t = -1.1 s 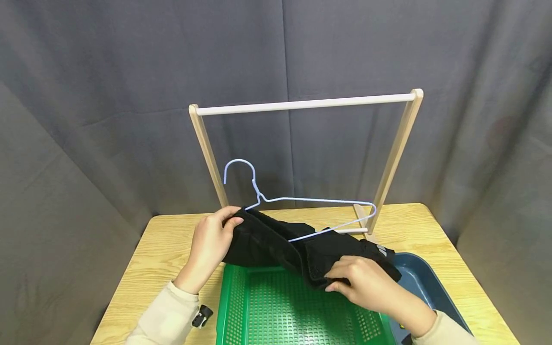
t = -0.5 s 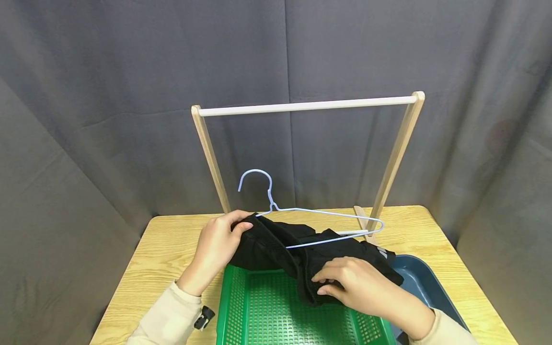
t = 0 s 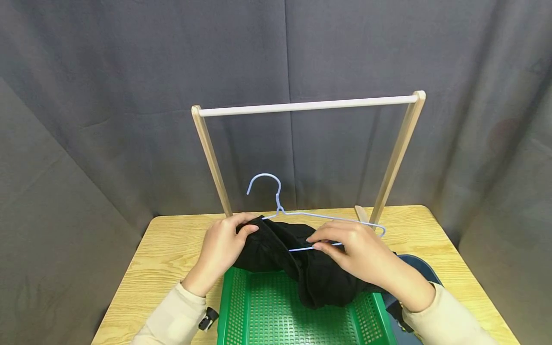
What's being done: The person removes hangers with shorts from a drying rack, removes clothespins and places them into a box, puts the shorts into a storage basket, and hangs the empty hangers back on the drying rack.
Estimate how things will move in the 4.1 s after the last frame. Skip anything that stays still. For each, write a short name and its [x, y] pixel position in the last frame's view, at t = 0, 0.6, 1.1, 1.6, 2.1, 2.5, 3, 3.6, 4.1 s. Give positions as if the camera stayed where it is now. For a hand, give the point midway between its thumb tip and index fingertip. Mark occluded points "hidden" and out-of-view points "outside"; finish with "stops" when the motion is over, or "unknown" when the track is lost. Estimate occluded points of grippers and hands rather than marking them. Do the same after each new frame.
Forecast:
light blue wire hanger: [282, 223] [287, 225] [291, 223] [312, 222] [339, 224] [350, 213] [343, 218] stops
black shorts: [309, 262] [308, 262] [312, 262] [311, 260] [307, 266] [311, 271] [305, 278] stops
left hand: [260, 219] [264, 219] [266, 218] [247, 222] [229, 243] [246, 268] [257, 279] [234, 227] [219, 196]
right hand: [311, 241] [317, 220] [322, 217] [342, 214] [368, 214] [377, 209] [371, 212] stops

